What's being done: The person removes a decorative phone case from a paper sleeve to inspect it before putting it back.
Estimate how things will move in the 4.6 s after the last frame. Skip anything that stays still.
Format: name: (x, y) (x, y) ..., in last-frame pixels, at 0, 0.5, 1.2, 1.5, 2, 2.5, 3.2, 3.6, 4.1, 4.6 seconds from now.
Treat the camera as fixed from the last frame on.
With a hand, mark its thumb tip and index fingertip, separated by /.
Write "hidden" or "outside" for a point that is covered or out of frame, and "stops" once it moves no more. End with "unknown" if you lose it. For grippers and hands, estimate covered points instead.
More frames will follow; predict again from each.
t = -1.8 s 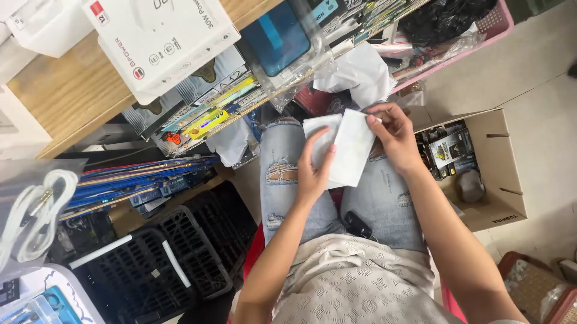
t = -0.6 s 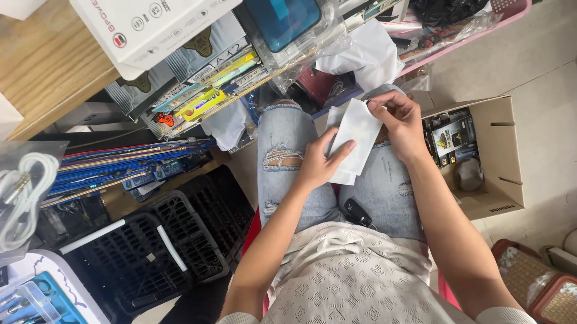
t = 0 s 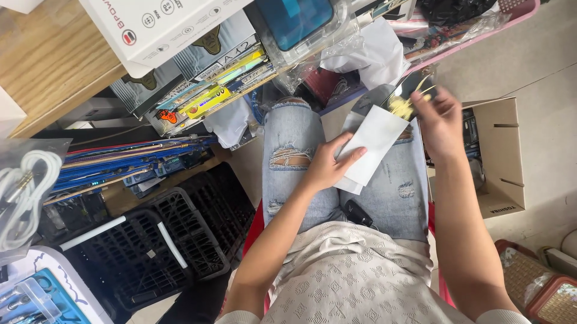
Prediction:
white paper sleeve: (371, 145) (364, 155) (344, 149) (354, 152) (349, 151) (357, 157) (355, 156) (347, 153) (356, 152) (342, 149)
black and gold decorative phone case: (410, 95) (398, 105) (361, 94) (371, 99) (367, 95) (377, 110) (373, 106) (366, 96) (370, 101) (354, 91)
stack of white paper sleeves: (349, 153) (346, 157) (336, 156) (339, 158) (338, 157) (340, 159) (339, 158) (337, 160) (343, 159) (335, 158)
left hand: (367, 152)/(362, 147) (361, 141)/(362, 144) (338, 132)/(344, 134) (351, 134)/(357, 134) (342, 132)/(349, 128) (351, 139)/(354, 135) (352, 136)/(357, 136) (344, 131)/(350, 127) (350, 137)/(354, 130) (334, 129)/(339, 132)
right hand: (416, 96)/(416, 93) (417, 88)/(412, 87) (353, 138)/(337, 122) (381, 114)/(368, 95) (349, 140)/(332, 127) (392, 100)/(408, 62) (392, 99)/(407, 65) (350, 144)/(335, 129) (384, 107)/(396, 68) (359, 140)/(344, 130)

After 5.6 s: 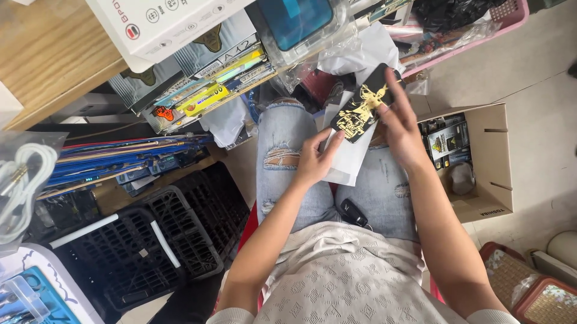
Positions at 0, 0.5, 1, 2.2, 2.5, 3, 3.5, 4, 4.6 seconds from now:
white paper sleeve: (352, 151) (346, 153) (354, 157) (344, 149) (346, 146) (343, 148) (338, 148) (333, 148) (340, 153)
black and gold decorative phone case: (365, 103) (363, 96) (370, 109) (358, 92) (363, 95) (360, 96) (358, 96) (353, 94) (367, 104)
stack of white paper sleeves: (340, 159) (337, 161) (341, 163) (337, 157) (340, 154) (337, 154) (333, 157) (327, 154) (333, 160)
left hand: (346, 137)/(350, 131) (339, 130)/(344, 123) (347, 138)/(352, 137) (338, 125)/(343, 137) (342, 127)/(345, 140) (334, 127)/(340, 134) (330, 128)/(333, 140) (323, 126)/(328, 130) (332, 133)/(336, 136)
right hand: (380, 104)/(385, 70) (343, 147)/(330, 126) (378, 105)/(395, 68) (354, 139)/(339, 123) (375, 115)/(381, 74) (374, 116)/(398, 69) (365, 143)/(352, 135) (369, 137)/(356, 132) (393, 110)/(403, 67)

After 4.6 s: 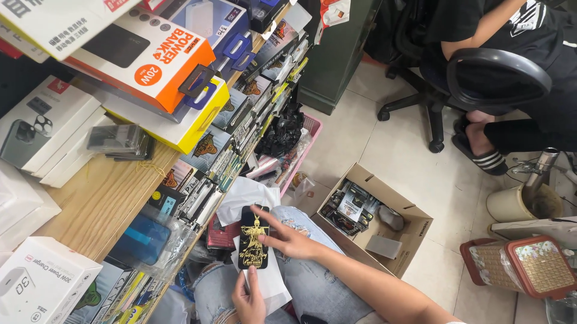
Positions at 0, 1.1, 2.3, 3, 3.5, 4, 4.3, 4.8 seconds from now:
black and gold decorative phone case: (254, 237) (259, 234) (258, 230) (264, 232) (269, 212) (261, 229) (253, 238) (255, 245)
stack of white paper sleeves: (269, 290) (275, 287) (264, 283) (246, 271) (244, 269) (244, 265) (241, 266) (235, 271)
right hand: (259, 238)/(251, 208) (258, 248)/(242, 230) (261, 231)/(256, 228) (271, 225)/(271, 222) (276, 215)/(275, 206) (272, 233)/(273, 231) (263, 247)/(253, 208) (269, 251)/(253, 233)

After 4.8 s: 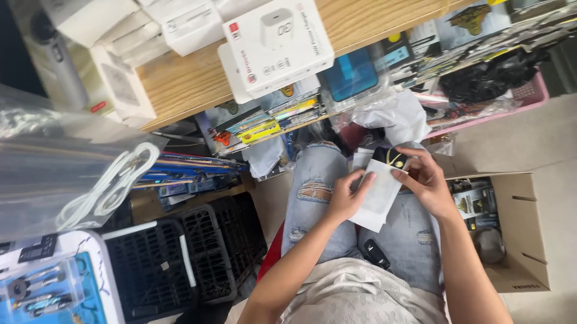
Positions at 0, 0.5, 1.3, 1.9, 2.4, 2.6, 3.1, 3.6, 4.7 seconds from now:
white paper sleeve: (375, 195) (388, 186) (475, 166) (519, 207) (530, 242) (513, 257) (486, 268) (464, 251) (470, 256)
stack of white paper sleeves: (361, 165) (366, 172) (378, 193) (390, 200) (385, 198) (385, 197) (393, 194) (395, 191) (383, 188)
left hand: (377, 175)/(377, 179) (379, 180)/(377, 181) (379, 182)/(388, 192) (390, 188)/(398, 199) (385, 184)/(393, 197) (383, 183)/(390, 195) (391, 180)/(399, 192) (393, 179)/(402, 190) (384, 179)/(389, 174)
right hand: (397, 174)/(398, 148) (406, 160)/(402, 147) (507, 167)/(513, 155) (539, 228)/(540, 222) (552, 261)/(549, 260) (532, 275)/(531, 276) (501, 280)/(502, 283) (471, 263)/(474, 264) (413, 150)/(412, 138)

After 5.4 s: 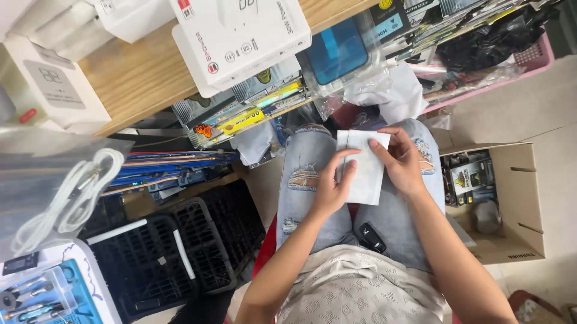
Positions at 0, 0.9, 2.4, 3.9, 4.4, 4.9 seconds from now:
stack of white paper sleeves: (362, 167) (369, 166) (365, 178) (369, 180) (362, 176) (357, 173)
left hand: (354, 165)/(359, 154) (372, 172)/(366, 169) (369, 166)/(370, 174) (374, 169)/(373, 178) (367, 162)/(368, 172) (361, 156)/(364, 166)
right hand: (372, 142)/(376, 133) (402, 136)/(397, 143) (390, 145)/(390, 119) (385, 148)/(394, 112) (383, 152)/(371, 131) (373, 164)/(360, 145)

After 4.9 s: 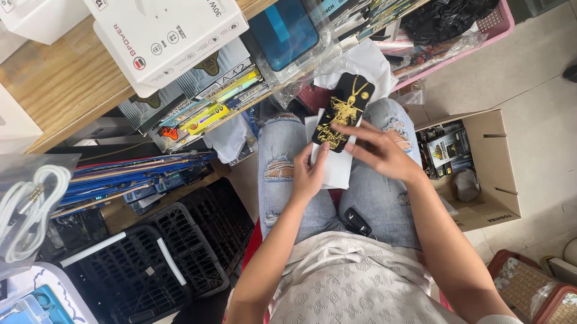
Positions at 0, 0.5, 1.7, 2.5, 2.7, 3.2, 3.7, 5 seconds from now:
stack of white paper sleeves: (331, 158) (328, 157) (341, 163) (339, 163) (343, 163) (333, 160) (338, 162) (337, 163)
black and gold decorative phone case: (343, 112) (337, 109) (358, 122) (357, 120) (359, 123) (347, 115) (351, 119) (353, 119)
left hand: (332, 141)/(337, 151) (327, 141)/(332, 144) (343, 152)/(346, 158) (337, 150)/(342, 153) (345, 153)/(348, 156) (332, 146)/(337, 143) (339, 147)/(344, 155) (336, 146)/(341, 153)
right hand: (344, 148)/(330, 129) (343, 156)/(326, 153) (364, 132)/(355, 106) (343, 150)/(329, 142) (361, 127)/(361, 95) (340, 162)/(323, 144) (361, 124)/(366, 86) (344, 147)/(329, 131)

